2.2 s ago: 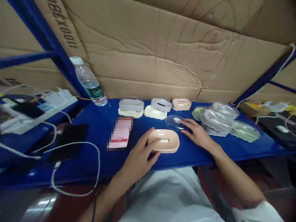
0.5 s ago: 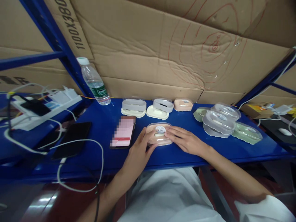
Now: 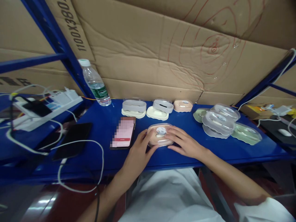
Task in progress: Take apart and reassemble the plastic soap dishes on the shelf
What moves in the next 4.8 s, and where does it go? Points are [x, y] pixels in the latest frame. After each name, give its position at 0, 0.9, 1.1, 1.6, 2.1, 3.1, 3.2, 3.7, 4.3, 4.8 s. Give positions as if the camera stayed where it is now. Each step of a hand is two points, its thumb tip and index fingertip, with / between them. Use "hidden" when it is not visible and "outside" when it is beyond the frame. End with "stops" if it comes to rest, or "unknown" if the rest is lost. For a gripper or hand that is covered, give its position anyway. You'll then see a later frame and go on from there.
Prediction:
peach soap dish tray: [160, 136] [101, 113] [103, 113] [107, 112] stops
clear soap dish lid: [161, 132] [102, 110] [103, 109] [106, 108] stops
gray soap dish tray: [163, 106] [163, 106] [163, 106] [163, 106] [167, 113] [161, 133] [161, 133] [163, 133] [162, 135] [163, 125]
cream soap dish base: [157, 113] [157, 113] [157, 113] [159, 121] [162, 131] [162, 143] [162, 143] [164, 143] hidden hidden
clear soap dish lid: hidden hidden hidden hidden [163, 103] [161, 106] [162, 108] [163, 118] [162, 131] [163, 121]
left hand: [155, 144]/[155, 129] [149, 150]/[151, 150] [149, 148]/[152, 147] [156, 146]/[159, 139] [159, 149]/[158, 141] [154, 145]/[157, 139] [155, 145]/[156, 140] [153, 144]/[154, 133] [154, 143]/[154, 135] [154, 142]/[153, 132]
right hand: [170, 147]/[164, 135] [109, 115]/[104, 108] [111, 114]/[107, 107] [162, 127]/[158, 124] [171, 118]/[169, 117] [164, 114]/[163, 106] [163, 117]/[162, 108] [169, 122]/[166, 117] [172, 142]/[166, 131] [172, 132]/[167, 123]

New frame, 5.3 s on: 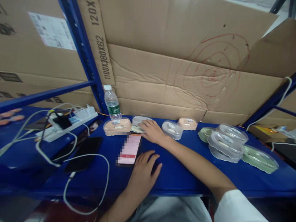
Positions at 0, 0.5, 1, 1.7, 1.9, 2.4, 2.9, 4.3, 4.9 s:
gray soap dish tray: [141, 121] [150, 126] [157, 140] [166, 123] [162, 121] [165, 120] [163, 120] [162, 152] [161, 153]
cream soap dish base: [137, 129] [148, 133] [152, 133] [152, 133] [152, 133] [152, 146] [161, 158] [158, 165] [163, 163]
left hand: [157, 163]/[159, 157] [157, 163]/[159, 156] [158, 163]/[160, 153] [160, 168]/[163, 153] [161, 169]/[164, 155] [158, 165]/[160, 152] [160, 169]/[163, 167] [158, 165]/[160, 158] [157, 165]/[158, 159]
right hand: [141, 134]/[138, 125] [155, 138]/[153, 135] [165, 149]/[157, 148] [171, 132]/[162, 130] [165, 126]/[158, 126] [160, 150]/[158, 152] [165, 122]/[163, 119] [168, 169]/[157, 161] [149, 125]/[143, 120]

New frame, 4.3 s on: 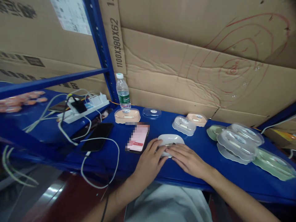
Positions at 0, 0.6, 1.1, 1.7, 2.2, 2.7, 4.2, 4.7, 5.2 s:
gray soap dish tray: [184, 126] [184, 126] [184, 126] [184, 126] [184, 126] [184, 126] [184, 126] [184, 126] [173, 129]
clear soap dish lid: [185, 122] [185, 122] [185, 122] [185, 122] [185, 122] [185, 122] [185, 122] [185, 122] [174, 126]
gray soap dish tray: [170, 143] [169, 145] [169, 145] [173, 146] [174, 144] [162, 116] [161, 113] stops
clear soap dish lid: [152, 112] [151, 113] [153, 115] [173, 142] [174, 140] [163, 113] [161, 110] stops
gray soap dish tray: [237, 145] [237, 145] [237, 145] [237, 145] [237, 145] [237, 145] [222, 140] [196, 138] [194, 139]
cream soap dish base: hidden hidden hidden hidden hidden hidden [219, 147] [195, 146] [195, 146]
clear soap dish lid: [239, 140] [239, 140] [239, 140] [239, 140] [239, 140] [239, 140] [225, 135] [197, 130] [193, 125]
left hand: [165, 155]/[168, 149] [164, 155]/[165, 150] [164, 155]/[165, 150] [163, 153]/[163, 136] [163, 152]/[165, 139] [163, 152]/[166, 140] [167, 159]/[170, 152] [167, 158]/[171, 150] [170, 131]/[175, 123]
right hand: [174, 160]/[165, 152] [157, 117]/[152, 111] [151, 121]/[151, 112] [175, 155]/[171, 142] [175, 154]/[170, 140] [163, 125]/[166, 113] [225, 150]/[226, 138] [199, 132]/[198, 130] [187, 142]/[186, 136]

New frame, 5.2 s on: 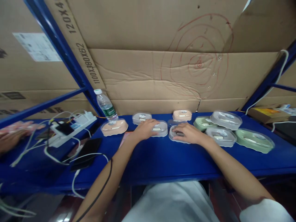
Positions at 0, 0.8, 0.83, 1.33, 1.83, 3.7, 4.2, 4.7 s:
peach soap dish tray: [115, 128] [115, 128] [115, 128] [115, 128] [115, 128] [115, 128] [115, 128] [122, 124]
clear soap dish lid: [114, 124] [114, 124] [114, 124] [114, 124] [114, 124] [114, 124] [114, 124] [122, 121]
gray soap dish tray: [179, 134] [177, 128] [177, 128] [178, 126] stops
left hand: [157, 132]/[160, 123] [161, 133]/[162, 130] [161, 132]/[162, 130] [155, 125]/[157, 122] [142, 119]/[141, 114] [146, 121]/[144, 116] [130, 116]/[135, 112] [126, 123]/[124, 119]
right hand: [173, 138]/[172, 133] [174, 131]/[169, 126] [174, 131]/[169, 126] [179, 129]/[173, 128] [174, 131]/[172, 131] [173, 133]/[171, 133] stops

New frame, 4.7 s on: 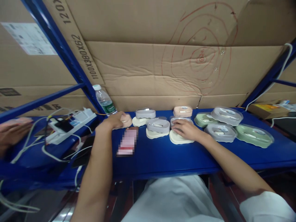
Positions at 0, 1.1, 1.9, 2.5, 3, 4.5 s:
peach soap dish tray: [123, 121] hidden [138, 107] [133, 112] [126, 112] [126, 112]
clear soap dish lid: [123, 118] hidden hidden hidden [118, 121] [118, 121]
right hand: [174, 130]/[171, 130] [174, 130]/[172, 130] [174, 131]/[171, 130] [177, 130]/[171, 129] [182, 125]/[173, 124] [169, 134]/[166, 132]

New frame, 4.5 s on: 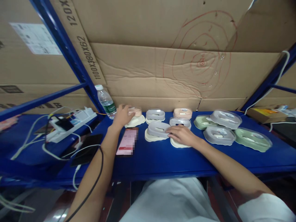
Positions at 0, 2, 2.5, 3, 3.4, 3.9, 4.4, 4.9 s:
gray soap dish tray: [159, 129] [151, 108] [151, 108] [151, 108] [151, 108] [151, 108] [151, 108] hidden
peach soap dish tray: [183, 114] [183, 114] [180, 114] [176, 112] [173, 111] [178, 115] stops
clear soap dish lid: [184, 110] [182, 104] hidden hidden hidden [174, 107] [174, 107] hidden
gray soap dish with base: [226, 119] [226, 119] [226, 119] [226, 119] [226, 119] [226, 119] [191, 114] [153, 109]
left hand: [134, 113]/[132, 107] [142, 114]/[144, 113] [143, 115]/[145, 115] [144, 116]/[146, 116] [145, 116]/[146, 116] [144, 116]/[146, 116] [149, 116]/[150, 112] [152, 115]/[147, 99]
right hand: [168, 135]/[165, 133] [184, 111]/[181, 110] [183, 118]/[179, 115] unknown

